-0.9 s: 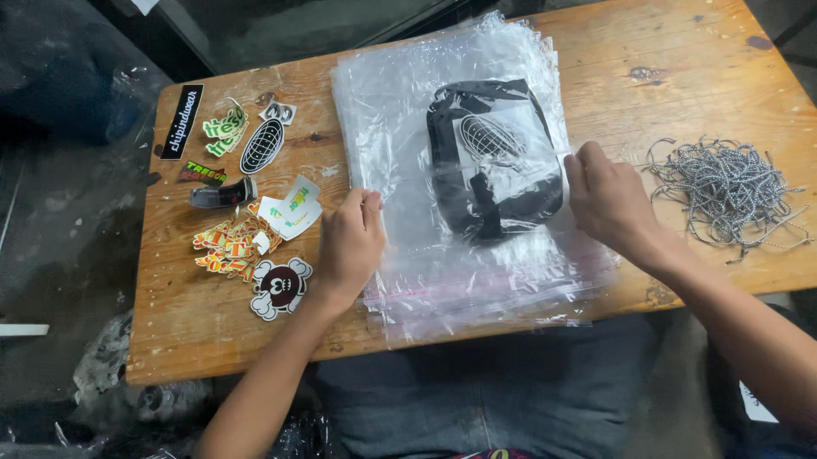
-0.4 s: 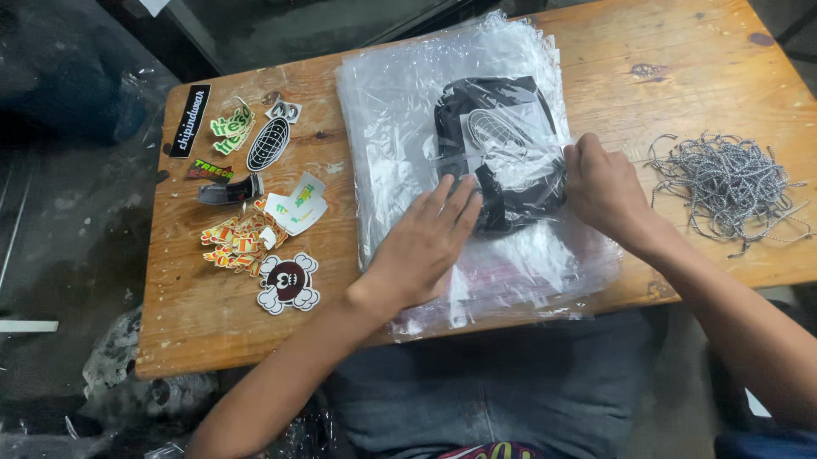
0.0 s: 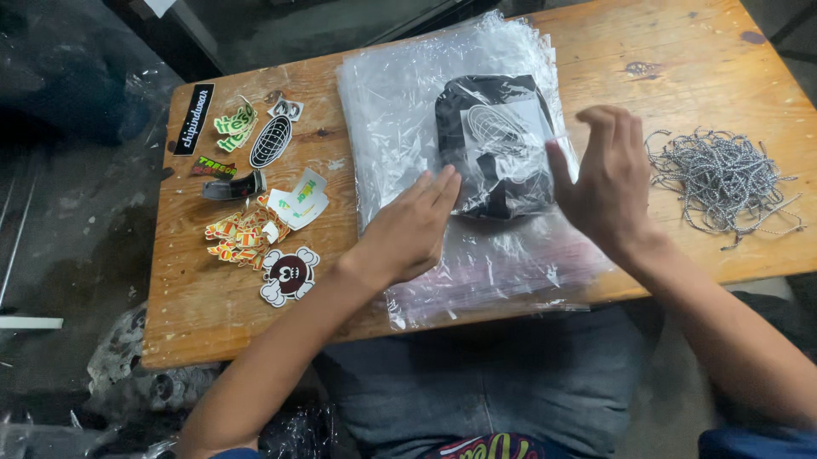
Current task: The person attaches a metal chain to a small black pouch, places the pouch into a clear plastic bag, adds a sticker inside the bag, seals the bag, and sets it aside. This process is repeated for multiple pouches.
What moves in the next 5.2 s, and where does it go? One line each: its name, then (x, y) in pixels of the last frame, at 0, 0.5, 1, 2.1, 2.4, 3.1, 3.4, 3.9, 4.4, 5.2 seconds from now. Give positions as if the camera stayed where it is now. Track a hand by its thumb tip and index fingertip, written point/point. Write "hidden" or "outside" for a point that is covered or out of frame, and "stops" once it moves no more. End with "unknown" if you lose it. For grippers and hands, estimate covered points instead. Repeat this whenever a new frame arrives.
black pouch in clear plastic bag: (495, 148) (530, 159) outside outside outside hidden hidden hidden hidden hidden
black pouch with white Shanks label: (782, 389) (782, 389) (782, 389) (782, 389) (782, 389) (782, 389) (798, 387) outside (512, 177) (463, 157)
left hand: (428, 227)/(457, 177) (334, 199)/(298, 135) outside outside outside (398, 338)/(405, 326) (502, 245)/(521, 246) (539, 202)/(556, 212) (493, 202)/(487, 138) (413, 143)/(383, 119)
right hand: (544, 153)/(568, 129) (624, 158)/(640, 127) (315, 446)/(306, 418) outside outside (710, 391)/(717, 381) outside outside (608, 245)/(648, 215) (499, 118)/(519, 90)

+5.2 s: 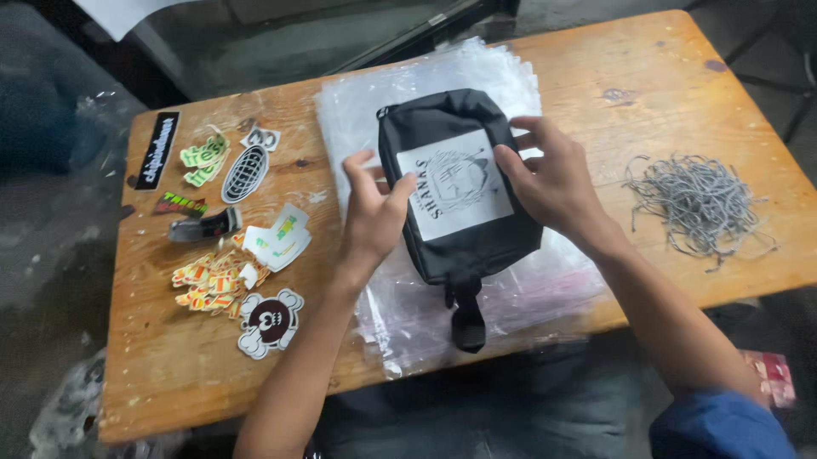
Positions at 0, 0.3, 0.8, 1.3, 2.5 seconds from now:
skull and crossbones sticker: (271, 321) (271, 321) (271, 321) (271, 321) (434, 167)
left hand: (412, 178)/(379, 153) (439, 190)/(433, 160) (490, 273)/(493, 239) outside/(456, 446) (439, 168)/(445, 160)
right hand: (497, 151)/(514, 123) (623, 146)/(635, 150) (671, 97)/(666, 98) (283, 305)/(292, 293) (510, 131)/(504, 94)

